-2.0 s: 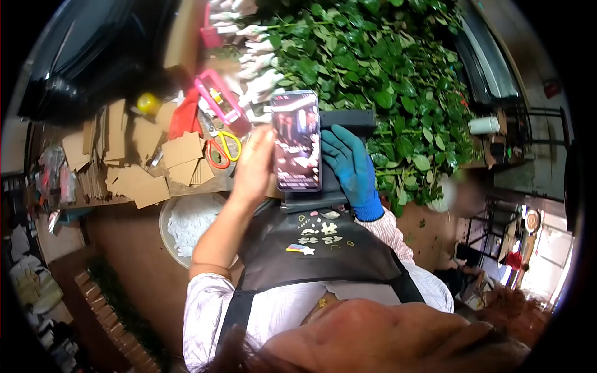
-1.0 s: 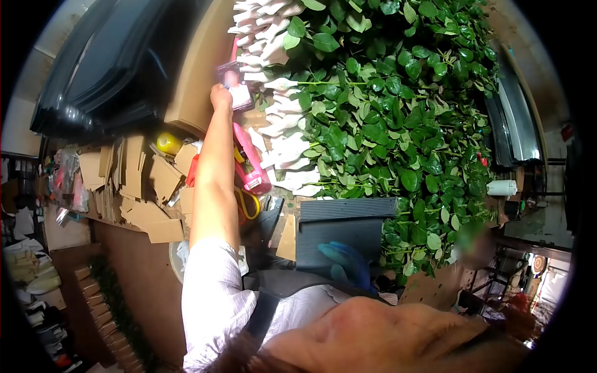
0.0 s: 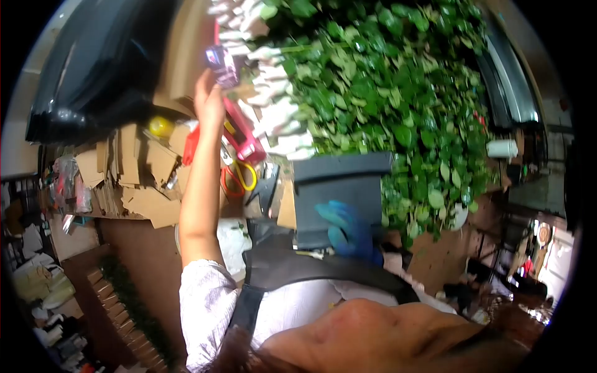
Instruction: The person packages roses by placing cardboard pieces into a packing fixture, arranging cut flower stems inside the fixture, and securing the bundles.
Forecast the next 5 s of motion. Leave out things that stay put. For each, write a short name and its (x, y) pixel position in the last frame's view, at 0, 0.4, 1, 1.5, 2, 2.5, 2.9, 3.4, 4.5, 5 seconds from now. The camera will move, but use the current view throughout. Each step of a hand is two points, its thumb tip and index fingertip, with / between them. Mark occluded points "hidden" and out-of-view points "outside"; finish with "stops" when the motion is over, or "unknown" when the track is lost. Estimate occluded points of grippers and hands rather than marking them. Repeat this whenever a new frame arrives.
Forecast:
black corrugated wrapping sheet: (338, 196) (337, 201) (336, 195) (336, 189) (341, 194) (340, 197) (335, 199) (349, 179) (340, 194) (340, 194)
brown cardboard piece: hidden hidden hidden hidden hidden hidden (178, 199) (189, 177) (325, 209) (327, 212)
long-stemmed rose: (312, 49) (312, 49) (312, 49) (312, 49) (312, 49) (309, 44) (324, 69) (347, 73) stops
white mesh bud sleeve: hidden hidden hidden hidden hidden (234, 44) (259, 54) (291, 71) stops
left hand: (216, 84)/(214, 74) (258, 214)/(269, 208) (338, 223)/(340, 188) (336, 221)/(342, 189) (337, 224)/(341, 189) (335, 222)/(339, 186) (332, 221)/(336, 187) (331, 209)/(339, 185) (295, 210)/(299, 195) (317, 216)/(318, 211)
right hand: (331, 228)/(322, 212) (346, 234)/(339, 215) (356, 242)/(351, 215) (355, 239)/(352, 229) (406, 111)/(402, 91) (379, 62)/(363, 43) (302, 106)/(287, 79) (208, 183)/(195, 157) (335, 204)/(344, 207) (336, 204)/(341, 205)

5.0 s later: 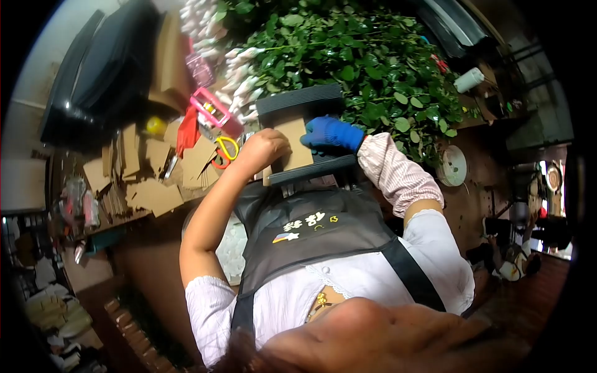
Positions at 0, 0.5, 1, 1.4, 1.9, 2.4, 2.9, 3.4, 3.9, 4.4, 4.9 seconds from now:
brown cardboard piece: (293, 144) (293, 138) (296, 135) (289, 129) (289, 126) (288, 140) (287, 122) stops
long-stemmed rose: (294, 45) (301, 46) (313, 106) (337, 167) stops
long-stemmed rose: hidden hidden hidden hidden (320, 21) (340, 109) (343, 159) stops
long-stemmed rose: hidden hidden hidden hidden hidden hidden hidden (333, 117) (347, 153) stops
long-stemmed rose: hidden hidden hidden hidden hidden hidden hidden hidden hidden (340, 13) (350, 30)
white mesh bud sleeve: hidden hidden hidden hidden hidden (246, 127) (295, 153) stops
white mesh bud sleeve: (246, 54) (246, 54) (224, 140) (294, 166) stops
left hand: (286, 151)/(286, 146) (290, 161)/(290, 146) (293, 166)/(289, 140) (290, 166)/(291, 154) (291, 166)/(297, 154) (292, 168)/(289, 140) (293, 161)/(294, 142) (291, 157)/(291, 136) (295, 150)/(293, 130) (290, 141)/(293, 129) (290, 139)/(291, 133)
right hand: (303, 141)/(311, 145) (308, 56)/(303, 47) (355, 81)/(332, 73) (375, 134)/(370, 126) (332, 14)/(318, 8) (401, 79)/(388, 69) (337, 42)/(330, 30) (368, 72)/(347, 66) (351, 50)/(347, 52) (380, 13)/outside (431, 33)/(424, 22)

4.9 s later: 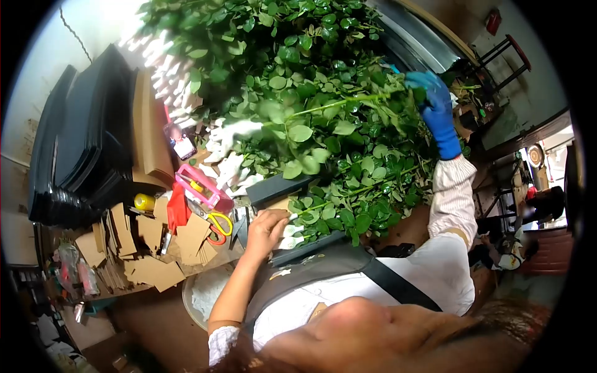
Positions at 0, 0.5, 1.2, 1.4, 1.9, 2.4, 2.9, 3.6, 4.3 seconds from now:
long-stemmed rose: (336, 104) (367, 182) (346, 185) (346, 185) (346, 185) hidden hidden hidden hidden
long-stemmed rose: hidden hidden (271, 88) (274, 98) (258, 115) (322, 187) (298, 195) stops
white mesh bud sleeve: hidden hidden hidden hidden hidden (253, 227) (265, 212) (257, 211) (251, 219)
left hand: (285, 222)/(286, 215) (286, 222)/(281, 202) (286, 222)/(282, 203) (287, 222)/(283, 202) (286, 222)/(279, 199) (283, 225)/(276, 207) (285, 221)/(278, 204) (268, 213)/(263, 222) (265, 212)/(265, 218)
right hand: (416, 93)/(410, 83) (405, 168)/(402, 162) (296, 74)/(290, 71) (311, 75)/(302, 69) (278, 102)/(266, 95) (371, 162)/(352, 153) (309, 215)/(291, 190) (295, 201)/(302, 195) (292, 205)/(303, 199)

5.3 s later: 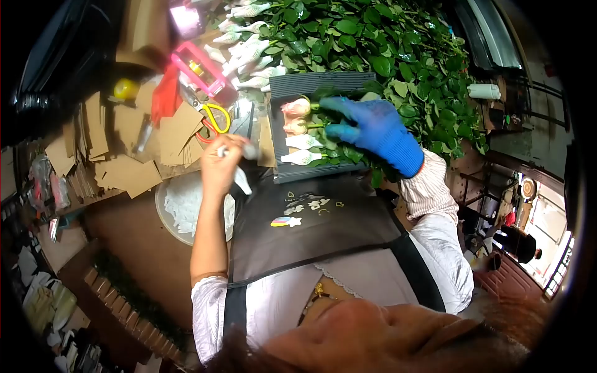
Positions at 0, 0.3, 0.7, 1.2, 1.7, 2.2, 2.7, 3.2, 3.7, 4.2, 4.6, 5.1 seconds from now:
long-stemmed rose: (331, 159) (331, 159) (331, 159) (319, 157) (310, 159) (313, 157) (313, 158) (322, 157) stops
long-stemmed rose: (331, 144) (326, 141) (324, 142) (311, 141) (311, 141) (314, 140) (311, 144) (315, 145) (320, 145) stops
long-stemmed rose: (320, 126) (320, 126) (320, 126) (320, 126) (320, 126) (320, 126) (303, 131) (313, 128) (316, 131) stops
white mesh bud sleeve: (240, 177) (271, 185) (249, 180) (269, 197) (179, 222) hidden hidden hidden hidden hidden hidden hidden
white mesh bud sleeve: (243, 150) (245, 157) (248, 166) (274, 191) hidden hidden hidden hidden hidden hidden hidden hidden
white mesh bud sleeve: (302, 142) (302, 141) (256, 145) (271, 176) hidden hidden hidden hidden hidden hidden hidden hidden
left hand: (241, 141)/(240, 149) (295, 147)/(287, 155) (233, 146)/(234, 153) (289, 156)/(284, 164) (227, 183)/(210, 170) (303, 162)/(286, 120) (303, 160)/(287, 120) (301, 148)/(288, 121) (304, 137)/(292, 124) (303, 123)/(292, 108) (303, 124)/(292, 118) (240, 126)/(231, 115)
right hand: (331, 135)/(329, 109) (324, 144)/(330, 137) (328, 150)/(330, 138) (328, 148)/(326, 146) (300, 160)/(308, 151) (315, 144)/(317, 133) (311, 149)/(308, 137) (318, 133)/(319, 121) (321, 122)/(326, 112) (319, 126)/(314, 113) (321, 124)/(309, 104) (333, 123)/(322, 101)

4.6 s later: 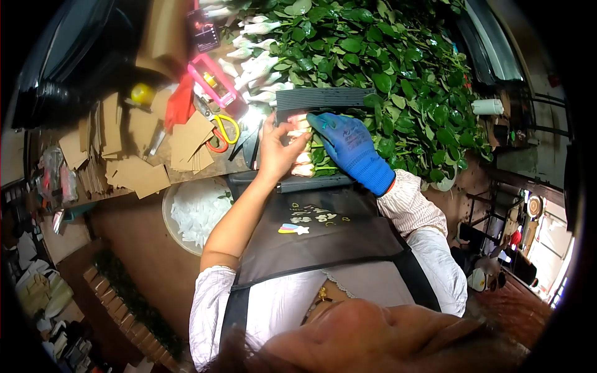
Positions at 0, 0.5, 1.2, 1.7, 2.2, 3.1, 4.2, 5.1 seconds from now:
brown cardboard piece: (192, 133) (192, 133) (186, 128) (312, 145) (309, 147) (304, 122) hidden hidden
black stapler: (247, 140) (247, 140) (247, 140) (247, 140) (247, 140) (247, 140) (247, 140) (260, 147)
left hand: (307, 137)/(297, 131) (248, 137)/(240, 125) (194, 126)/(185, 128) (283, 138)/(275, 125) (310, 168)/(314, 121) (308, 171)/(320, 155) (287, 144)/(281, 153) (252, 180)/(253, 147)
right hand: (323, 137)/(312, 117) (332, 133)/(322, 113) (332, 148)/(323, 127) (324, 144)/(330, 154) (357, 203)/(362, 210) (325, 132)/(327, 124) (333, 145)/(310, 136) (334, 153)/(312, 138)

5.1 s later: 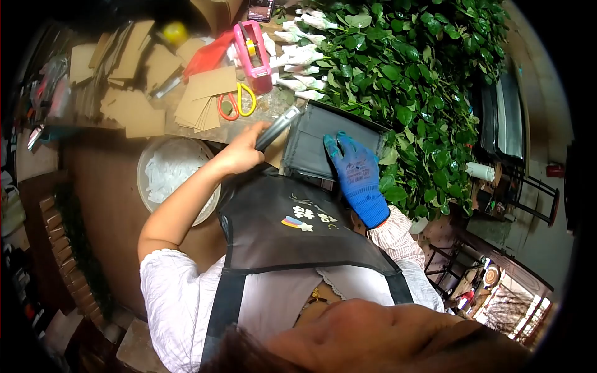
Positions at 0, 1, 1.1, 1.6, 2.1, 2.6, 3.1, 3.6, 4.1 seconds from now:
black corrugated wrapping sheet: (334, 144) (324, 141) (324, 142) (324, 142) (327, 142) (359, 153) (354, 149) (351, 149) (349, 149)
black stapler: (278, 128) (289, 137) (289, 137) (289, 137) (289, 137) (321, 156) (390, 167) (368, 181) (365, 176)
left hand: (257, 156)/(269, 125) (253, 157)/(256, 150) (256, 156)/(260, 150) (253, 113)/(254, 107) (266, 104)/(271, 96) (332, 199)/(333, 134) (349, 180)/(372, 140) unknown
right hand: (344, 159)/(330, 138) (347, 157)/(328, 136) (347, 157)/(329, 135) (346, 158)/(329, 136) (341, 161)/(333, 137) (316, 190)/(341, 137) (382, 183)/(397, 165) (371, 206)/(386, 182) (370, 200)/(382, 184)

